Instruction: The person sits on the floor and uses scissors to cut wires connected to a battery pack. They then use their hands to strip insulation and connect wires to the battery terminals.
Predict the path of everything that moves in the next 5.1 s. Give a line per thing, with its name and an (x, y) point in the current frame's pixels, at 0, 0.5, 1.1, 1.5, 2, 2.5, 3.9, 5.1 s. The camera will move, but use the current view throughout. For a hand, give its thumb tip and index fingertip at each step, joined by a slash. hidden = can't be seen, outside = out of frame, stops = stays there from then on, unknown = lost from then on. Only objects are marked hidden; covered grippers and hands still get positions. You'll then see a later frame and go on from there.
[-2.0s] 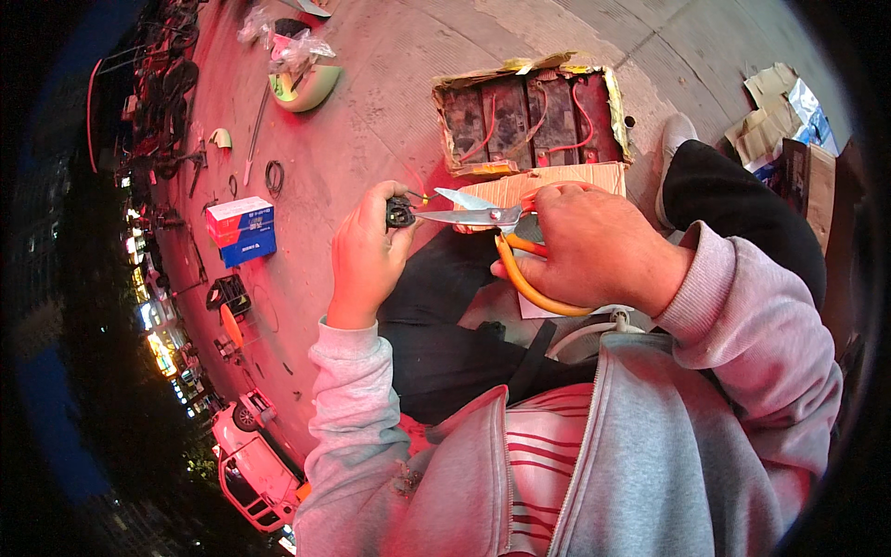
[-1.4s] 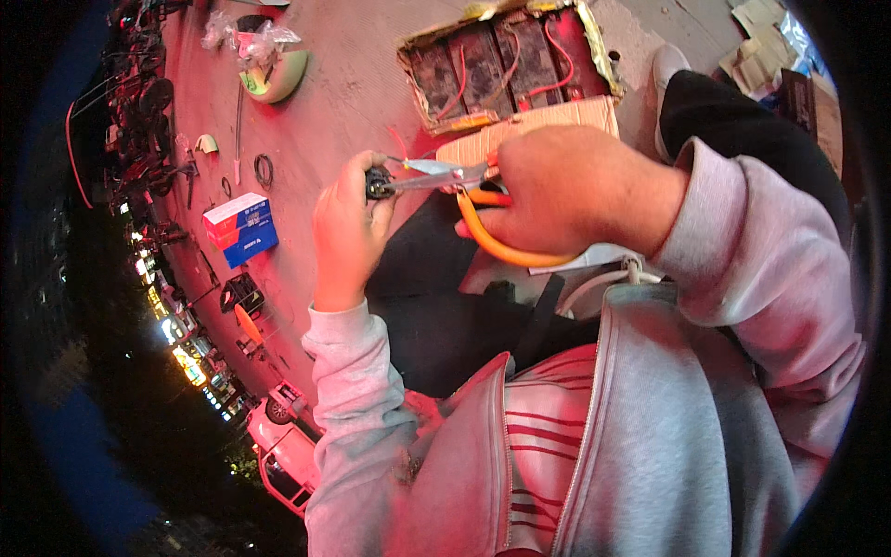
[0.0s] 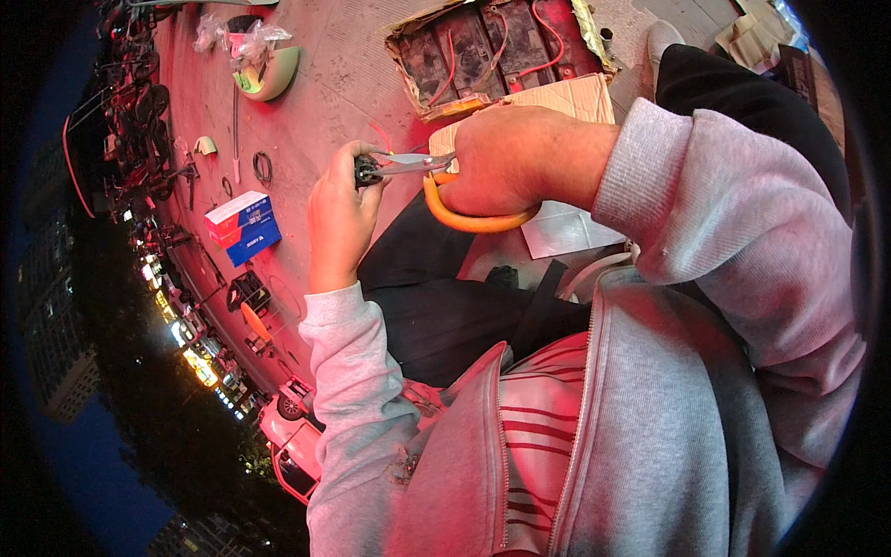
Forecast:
orange-handled scissors: (429, 163) (432, 164) (429, 159) (431, 160) (423, 151) (418, 147) (417, 151) (444, 94)
black socket connector with wires: (366, 170) (377, 171) (370, 169) (373, 169) (356, 166) (346, 163) (337, 160) (327, 173)
left hand: (379, 178)/(364, 147) (388, 178)/(372, 151) (379, 174)/(367, 147) (390, 177)/(375, 150) (379, 168)/(356, 149) (369, 162)/(343, 142) (357, 161)/(335, 139) (346, 168)/(323, 154)
right hand: (445, 188)/(494, 179) (464, 186)/(496, 179) (455, 181)/(479, 172) (464, 179)/(481, 174) (458, 177)/(479, 167) (444, 174)/(486, 162) (433, 183)/(480, 180) (452, 124)/(499, 129)

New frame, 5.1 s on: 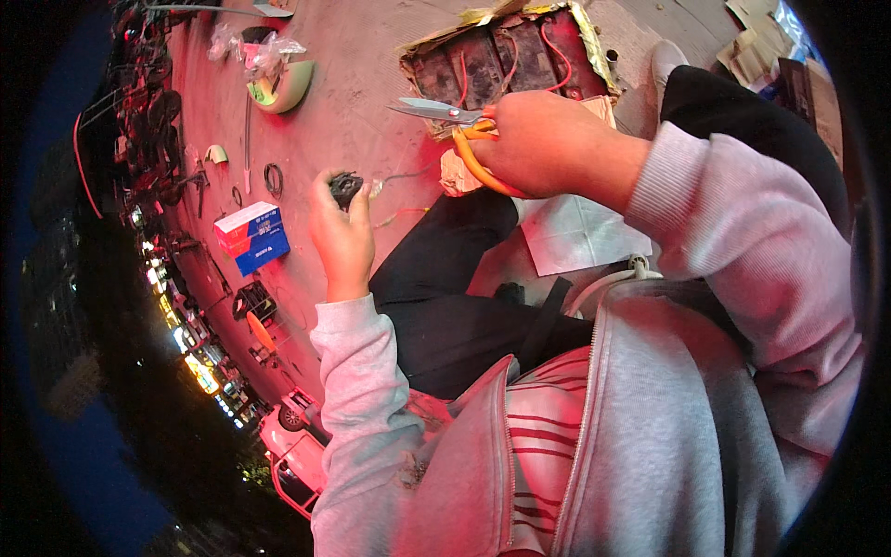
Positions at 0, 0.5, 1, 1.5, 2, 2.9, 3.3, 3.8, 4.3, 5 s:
orange-handled scissors: (459, 117) (469, 102) (486, 149) (515, 25) (514, 44) (521, 46) (536, 11) outside (653, 103) hidden
black socket connector with wires: (344, 188) (356, 170) (377, 168) (355, 173) (361, 163) (323, 186) (355, 214) (425, 150) stops
cardboard flap of the battery box: (457, 173) (457, 173) (457, 173) (457, 173) (457, 173) (457, 173) (457, 173) (457, 173) (457, 173) (573, 149)
left hand: (362, 184)/(340, 170) (363, 181)/(346, 152) (380, 178)/(363, 152) (360, 178)/(346, 167) (362, 172)/(333, 159) (327, 197)/(313, 183) (345, 215)/(341, 207) (373, 160)/(333, 128) (547, 219)/(533, 161) (550, 202)/(541, 157)
right hand: (466, 146)/(510, 151) (503, 135)/(541, 127) (525, 168)/(554, 157) (547, 61)/(583, 50) (554, 71)/(583, 54) (561, 78)/(586, 58) (579, 44)/(613, 35) (629, 14)/(648, 9) (643, 117)/(653, 118) unknown

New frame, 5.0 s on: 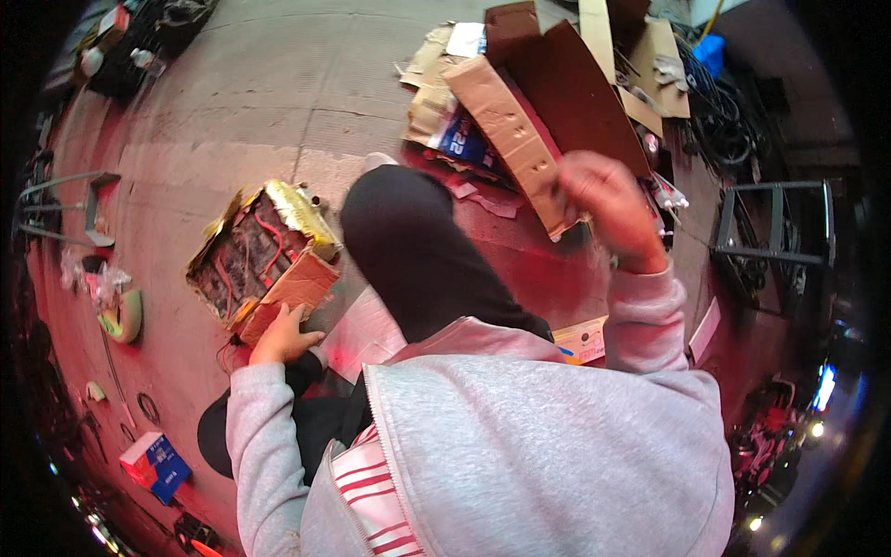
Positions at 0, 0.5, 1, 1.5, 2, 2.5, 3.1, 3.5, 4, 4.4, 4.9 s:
dark-handled screwdriver: hidden (478, 289) (463, 235) (419, 90) (239, 196) (240, 273) (246, 274) (248, 272) (249, 278) (245, 276) (235, 285)
cardboard flap of the battery box: (292, 294) (260, 326) (285, 305) (289, 307) (293, 308) (288, 316) stops
left hand: (320, 336)/(302, 307) (313, 341)/(297, 317) (323, 324)/(298, 311) (297, 279)/(280, 274) (299, 257)/(301, 256) (311, 252)/(308, 257) (318, 251)/(313, 256) (313, 250)/(308, 257) (319, 245)/(316, 254) (313, 246)/(305, 249) (313, 250)/(302, 251)
right hand: (560, 180)/(546, 193) (482, 302)/(481, 296) (486, 288)/(484, 279) (454, 119)/(438, 87) (233, 197)/(245, 176) (245, 269)/(244, 256) (251, 275)/(250, 262) (248, 270)/(250, 255) (261, 278)/(253, 272) (246, 279)/(241, 259) (238, 291)/(237, 269)

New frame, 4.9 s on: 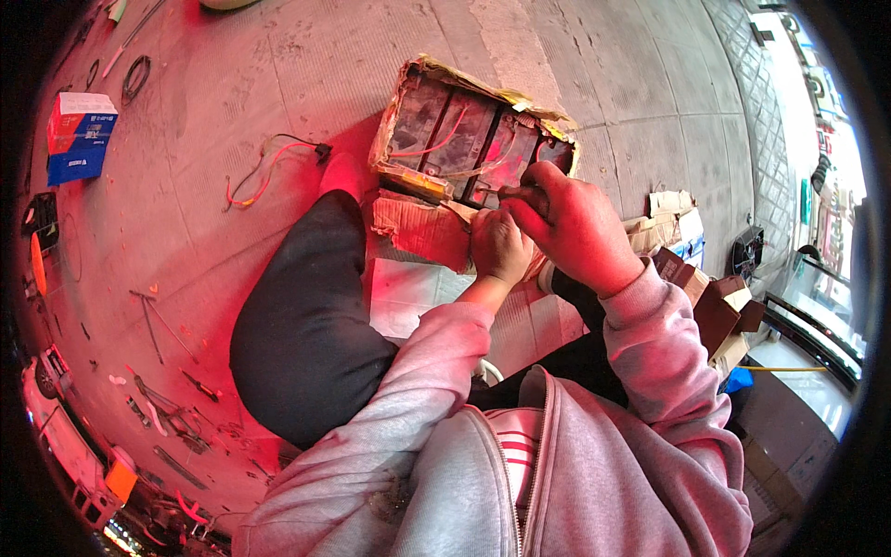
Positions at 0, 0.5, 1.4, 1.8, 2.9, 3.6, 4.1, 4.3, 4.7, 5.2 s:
cardboard flap of the battery box: (448, 235) (449, 239) (449, 234) (449, 234) (466, 230) (455, 246) (479, 245) stops
left hand: (526, 223)/(516, 209) (524, 201)/(513, 198) (501, 162)/(532, 185) (494, 167)/(532, 170) (442, 200)/(474, 218) (472, 188)/(460, 176) (435, 168)/(410, 182) (434, 169)/(400, 194) (421, 166)/(402, 189) (406, 186)/(417, 195)
right hand: (513, 208)/(537, 191) (514, 202)/(541, 190) (515, 198)/(539, 192) (517, 210)/(533, 193) (519, 197)/(539, 174) (533, 195)/(553, 174) (523, 200)/(549, 184) (527, 199)/(541, 176) (527, 201)/(543, 180) (523, 190)/(547, 183)

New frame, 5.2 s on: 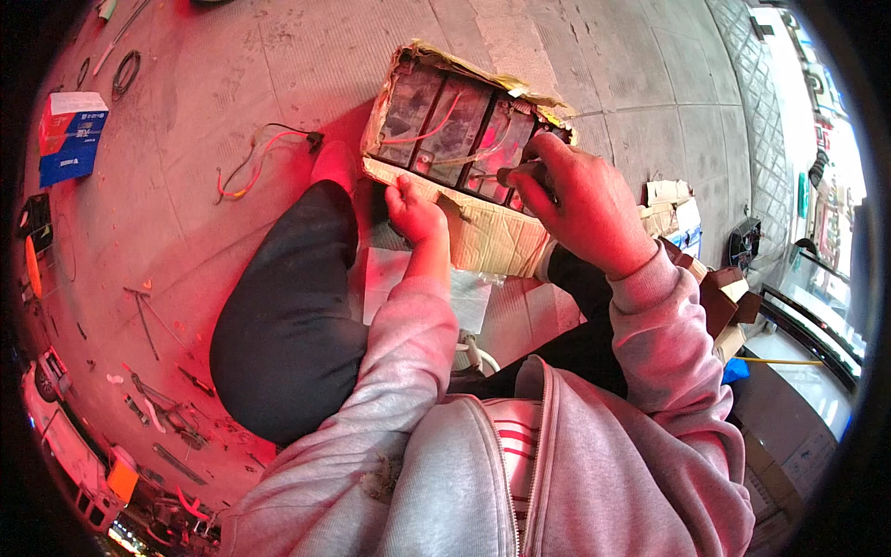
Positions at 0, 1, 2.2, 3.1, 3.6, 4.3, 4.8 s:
left hand: (399, 174)/(410, 183) (353, 159)/(367, 157) (465, 178)/(459, 168) (469, 174)/(467, 169) stops
right hand: (520, 177)/(544, 171) (520, 196)/(538, 183) (523, 184)/(536, 161) (521, 178)/(542, 155) (517, 178)/(537, 151) (522, 172)/(538, 150) (525, 171)/(544, 150)

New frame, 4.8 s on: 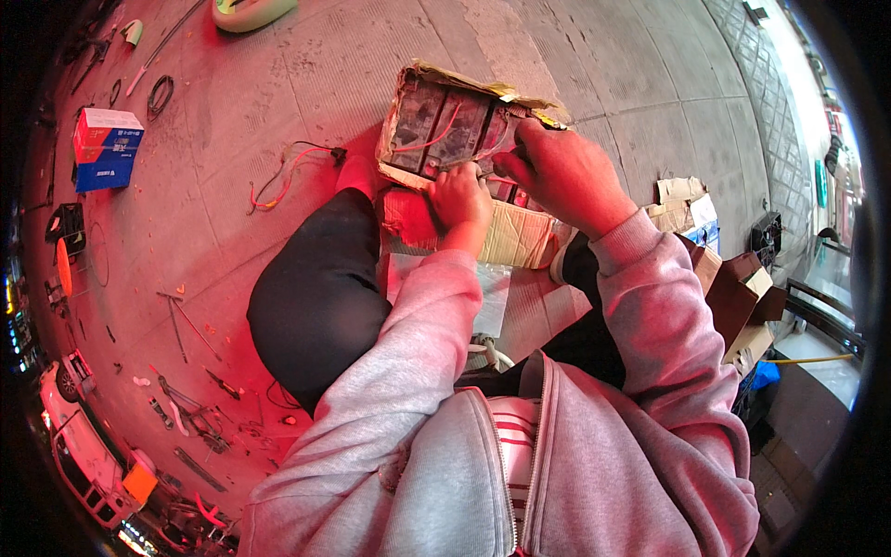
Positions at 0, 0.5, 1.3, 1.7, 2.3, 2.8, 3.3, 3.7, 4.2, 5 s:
dark-handled screwdriver: (503, 166) (504, 160) (501, 161) (502, 161) (504, 163) (515, 152) (517, 167) (523, 176) stops
right hand: (514, 161)/(529, 141) (505, 157)/(521, 133) (506, 160)/(522, 139) (498, 160)/(519, 139) (518, 165)/(525, 146) (531, 154)/(531, 126) (528, 163)/(534, 149) (534, 183)/(538, 167) stops

